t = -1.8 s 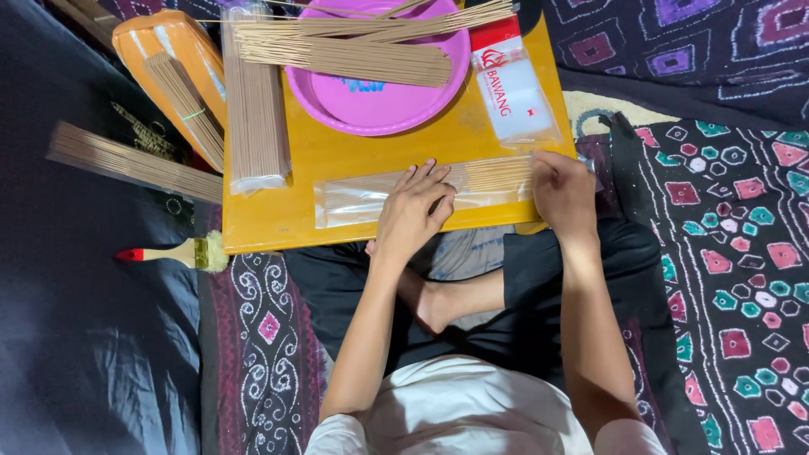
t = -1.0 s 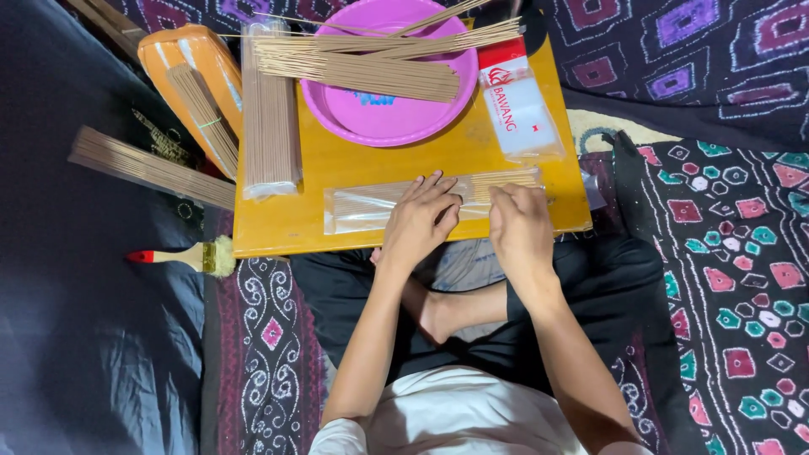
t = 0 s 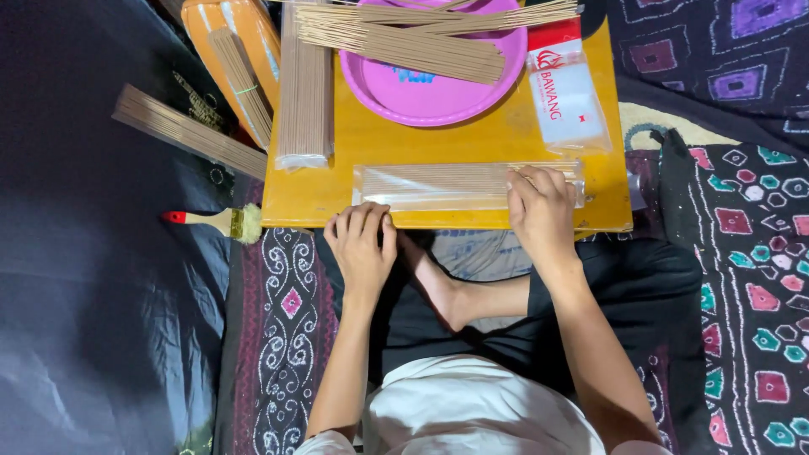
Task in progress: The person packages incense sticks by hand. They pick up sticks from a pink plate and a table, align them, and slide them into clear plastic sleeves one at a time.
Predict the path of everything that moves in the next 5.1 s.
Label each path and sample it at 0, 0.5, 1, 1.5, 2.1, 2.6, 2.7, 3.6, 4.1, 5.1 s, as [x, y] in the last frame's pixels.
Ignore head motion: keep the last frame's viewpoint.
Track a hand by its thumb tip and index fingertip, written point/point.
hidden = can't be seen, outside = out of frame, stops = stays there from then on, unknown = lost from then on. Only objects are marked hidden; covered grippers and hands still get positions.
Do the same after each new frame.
left hand: [389, 215]/[390, 207] [384, 219]/[389, 205] [383, 220]/[387, 206] [428, 208]/[423, 186] [496, 201]/[476, 162] [495, 202]/[479, 164] [493, 201]/[480, 164] [491, 201]/[482, 164] [489, 200]/[479, 163] [445, 208]/[420, 171]
right hand: [511, 183]/[505, 176] [508, 182]/[506, 175] [494, 201]/[497, 199] [505, 199]/[503, 201] [608, 171]/[617, 142] [602, 170]/[614, 138] [600, 169]/[613, 135] [597, 168]/[607, 132] [587, 181]/[596, 146] [513, 198]/[514, 172]

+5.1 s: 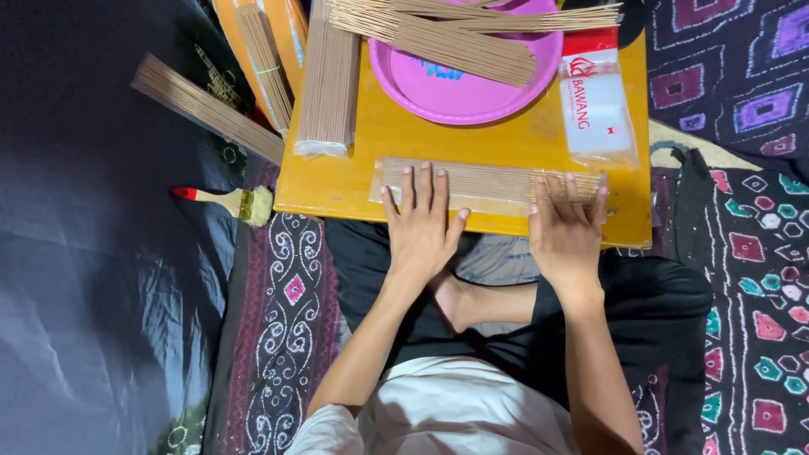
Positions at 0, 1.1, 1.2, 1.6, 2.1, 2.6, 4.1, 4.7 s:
single thin incense stick: hidden hidden hidden hidden hidden hidden [464, 229] [481, 234]
left hand: [466, 211]/[444, 172] [441, 55]/[448, 53] [441, 46]/[450, 45] [440, 41]/[450, 36] [443, 41]/[451, 39] [440, 40]/[447, 39] [478, 232]/[477, 225] [466, 234]/[469, 226]
right hand: [535, 208]/[538, 182] [502, 66]/[496, 66] [501, 63]/[495, 66] [502, 59]/[493, 63] [501, 55]/[495, 62] [506, 45]/[504, 42] [508, 237]/[499, 227] [533, 241]/[524, 228]

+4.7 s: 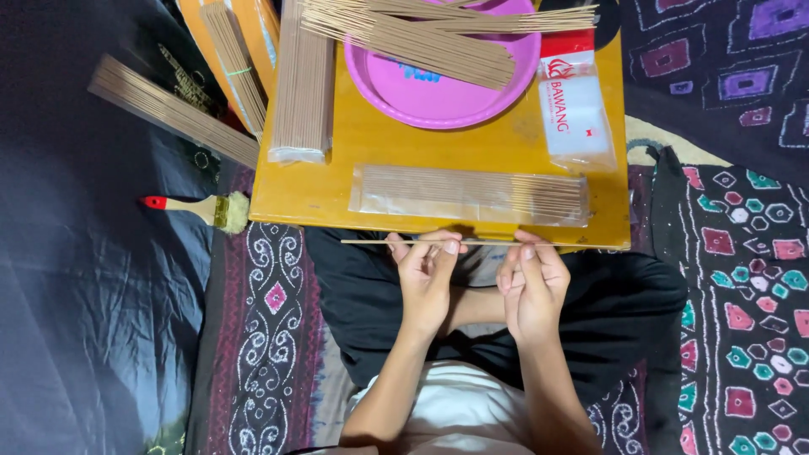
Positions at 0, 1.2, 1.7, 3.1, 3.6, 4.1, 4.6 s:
single thin incense stick: [471, 243] [594, 252] [746, 280] [738, 245] [713, 235] [667, 235] [653, 232]
left hand: [455, 244]/[459, 235] [479, 258]/[484, 249] [504, 230]/[514, 226] stops
right hand: [527, 248]/[517, 234] [539, 255]/[529, 245] [685, 257]/[664, 251] [656, 237]/[642, 233] [633, 228]/[719, 234] [626, 236]/[634, 228] [625, 234]/[627, 229]

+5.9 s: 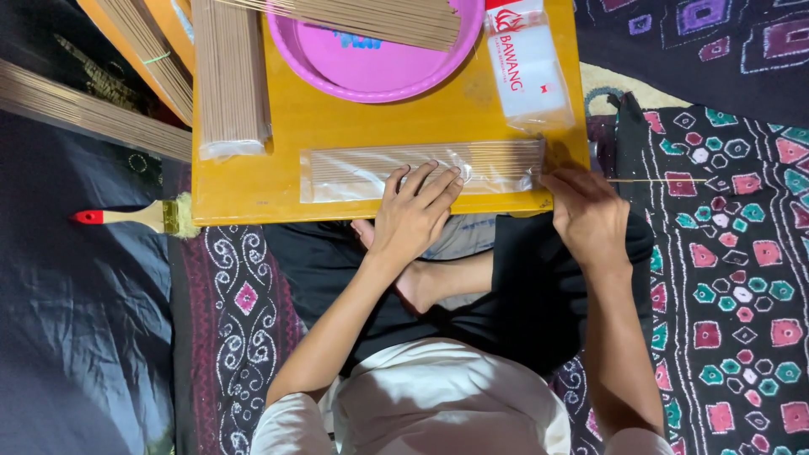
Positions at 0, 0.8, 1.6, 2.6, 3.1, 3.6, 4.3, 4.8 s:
single thin incense stick: [570, 181] [561, 184] [558, 184] [548, 184] [540, 182] [536, 183] [529, 181] [520, 183]
right hand: [556, 181]/[541, 181] [534, 203]/[565, 176] [515, 207]/[567, 175] [511, 207]/[555, 177] [511, 206]/[556, 173] [513, 206]/[552, 173] [517, 205]/[559, 173] [506, 212]/[549, 176]

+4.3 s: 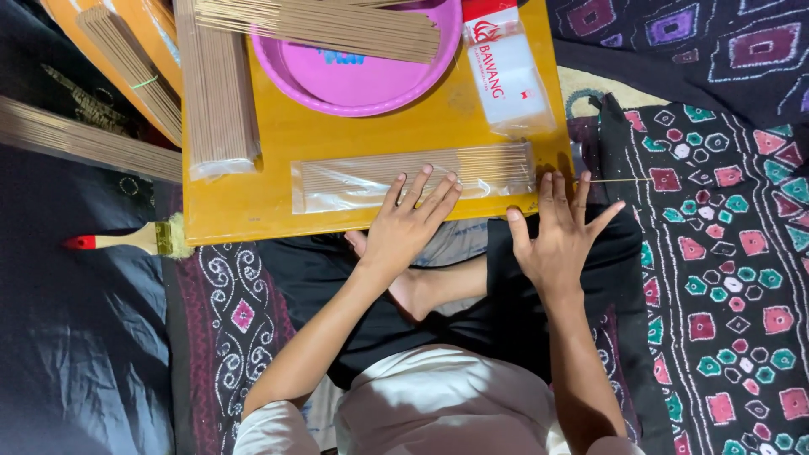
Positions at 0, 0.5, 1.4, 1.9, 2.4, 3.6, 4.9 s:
single thin incense stick: [514, 183] [505, 185] [496, 184] [492, 185] [483, 184] [471, 186] [460, 185]

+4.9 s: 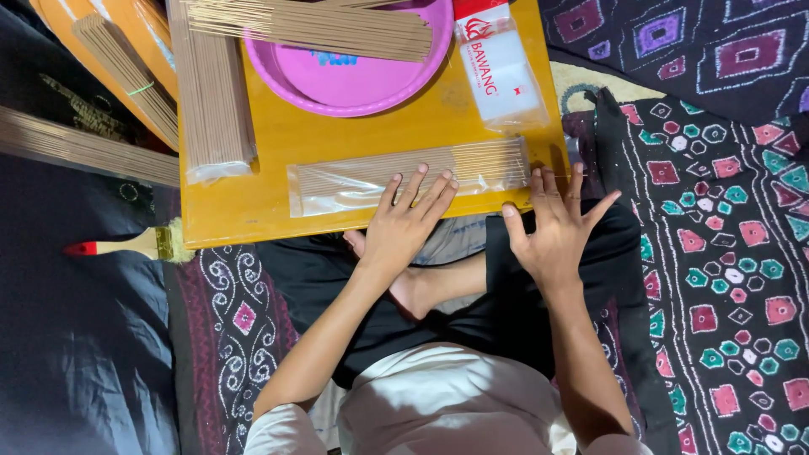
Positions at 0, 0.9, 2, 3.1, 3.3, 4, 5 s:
single thin incense stick: [454, 185] [445, 186] [439, 188] [429, 188] [427, 188] [423, 189] [419, 189]

